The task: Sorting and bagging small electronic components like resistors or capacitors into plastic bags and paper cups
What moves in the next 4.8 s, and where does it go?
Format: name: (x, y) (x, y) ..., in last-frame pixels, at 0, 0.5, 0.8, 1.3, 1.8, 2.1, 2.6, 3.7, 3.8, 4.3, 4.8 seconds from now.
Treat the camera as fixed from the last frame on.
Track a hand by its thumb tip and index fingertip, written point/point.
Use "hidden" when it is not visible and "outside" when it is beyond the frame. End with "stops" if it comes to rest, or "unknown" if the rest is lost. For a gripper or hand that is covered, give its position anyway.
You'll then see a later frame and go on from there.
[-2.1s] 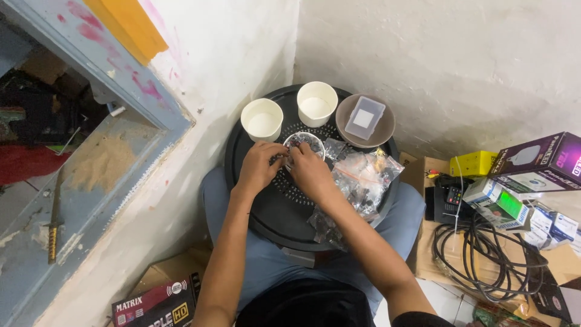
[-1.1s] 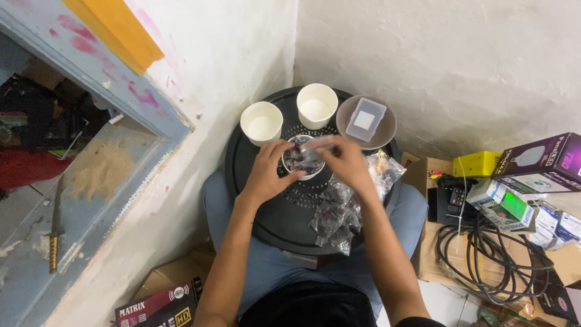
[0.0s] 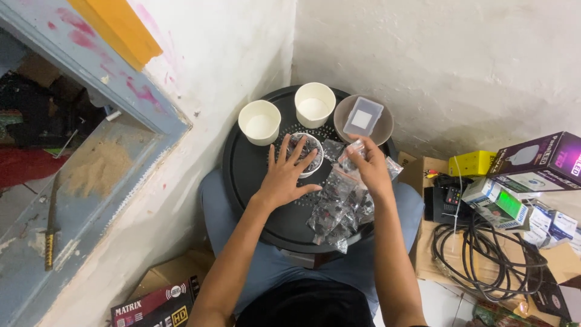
white paper cup full of bagged components: (303, 154) (300, 154) (286, 139) (272, 119) stops
white paper cup: (260, 122) (258, 125) (245, 149) (277, 169) (290, 169) (292, 172) (292, 172) (292, 169) (292, 169) (294, 172) (297, 163)
small clear zip bag of dark components: (352, 154) (318, 173) (312, 162) (302, 144) (308, 156) (298, 161) (288, 158) (295, 162) (291, 164) (293, 160) (296, 156)
left hand: (320, 188)/(316, 150) (254, 147)/(254, 143) (243, 169)/(240, 166) (268, 191)/(264, 189) (303, 180)/(288, 149) (291, 162)/(287, 161) (280, 146)/(274, 141) (295, 178)/(285, 144) (287, 174)/(285, 144) (285, 161)/(289, 150) (294, 161)/(291, 139)
right hand: (350, 152)/(349, 137) (308, 179)/(305, 161) (294, 168)/(294, 146) (292, 142)/(295, 119) (300, 169)/(303, 133) (294, 174)/(293, 158) (295, 171)/(295, 154) (299, 169)/(296, 156) (298, 171)/(295, 157) (294, 163)/(299, 161) (336, 186)/(338, 176)

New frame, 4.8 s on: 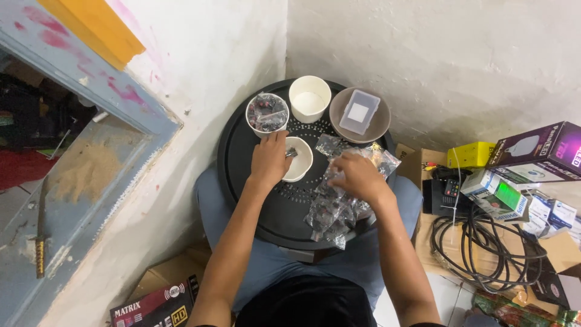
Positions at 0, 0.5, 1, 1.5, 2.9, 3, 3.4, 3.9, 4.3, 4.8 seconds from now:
small clear zip bag of dark components: hidden (334, 183) (315, 161) (305, 150) hidden hidden (292, 150) (291, 154) hidden hidden
left hand: (289, 158)/(285, 135) (291, 146)/(289, 132) (323, 175)/(312, 154) (309, 165)/(303, 135) (280, 155)/(282, 140) (280, 155)/(283, 140) (281, 152)/(283, 140) (287, 166)/(281, 139) (303, 166)/(304, 143) (319, 178)/(320, 160)
right hand: (332, 183)/(334, 172) (331, 183)/(334, 182) (335, 158)/(322, 150) (311, 165)/(317, 150) (294, 149)/(294, 143) (296, 155)/(296, 145) (327, 185)/(328, 178) (330, 208)/(331, 197) (331, 195)/(329, 189) (326, 197)/(329, 190)

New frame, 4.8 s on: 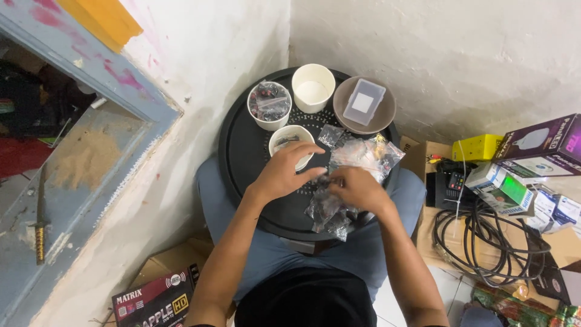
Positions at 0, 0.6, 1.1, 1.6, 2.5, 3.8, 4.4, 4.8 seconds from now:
small clear zip bag of dark components: (327, 183) (319, 157) (310, 157) (311, 142) (288, 149) hidden hidden hidden
small clear zip bag of components: hidden hidden hidden hidden hidden (337, 169) (329, 148) (318, 139)
left hand: (323, 169)/(324, 150) (312, 167)/(310, 164) (309, 164)/(301, 141) (310, 160)/(305, 156) (291, 162)/(284, 126) (290, 152)/(293, 137) (292, 149)/(295, 147) (315, 153)/(312, 147)
right hand: (330, 189)/(333, 181) (325, 172)/(329, 135) (317, 164)/(323, 129) (318, 155)/(321, 143) (304, 156)/(299, 150) (345, 183)/(341, 172) (335, 160)/(332, 154) (324, 150)/(333, 130)

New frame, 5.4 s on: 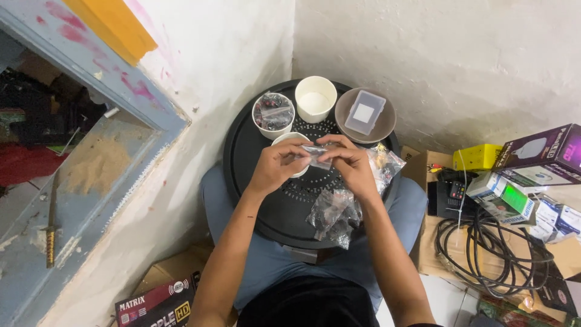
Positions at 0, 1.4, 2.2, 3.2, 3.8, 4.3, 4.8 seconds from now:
small clear zip bag of components: (316, 155) (290, 157) hidden hidden hidden hidden hidden
small clear zip bag of dark components: hidden hidden hidden (324, 192) (315, 160) (305, 157) (292, 154)
left hand: (309, 161)/(311, 155) (287, 149)/(285, 152) (278, 155)/(279, 144) (293, 160)/(295, 154) (305, 166)/(306, 155) (294, 158)/(299, 150) (286, 162)/(289, 147)
right hand: (329, 161)/(318, 161) (298, 162)/(294, 159) (294, 147)/(293, 141) (332, 191)/(328, 182) (322, 159)/(319, 154) (308, 162)/(310, 145) (299, 159)/(297, 149)

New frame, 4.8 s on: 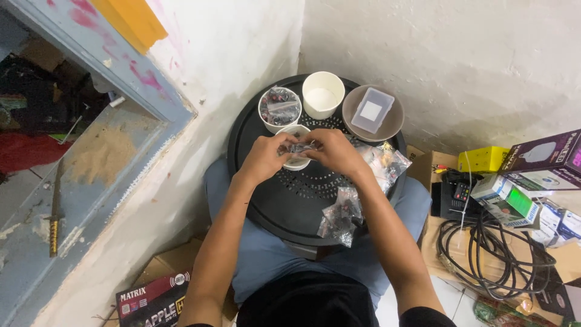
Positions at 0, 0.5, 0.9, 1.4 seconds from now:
left hand: (292, 156)/(296, 141) (289, 156)/(288, 126) (284, 151)/(286, 127) (289, 155)/(289, 131)
right hand: (305, 154)/(304, 143) (313, 145)/(307, 138) (305, 152)/(300, 150) (301, 144)/(300, 142)

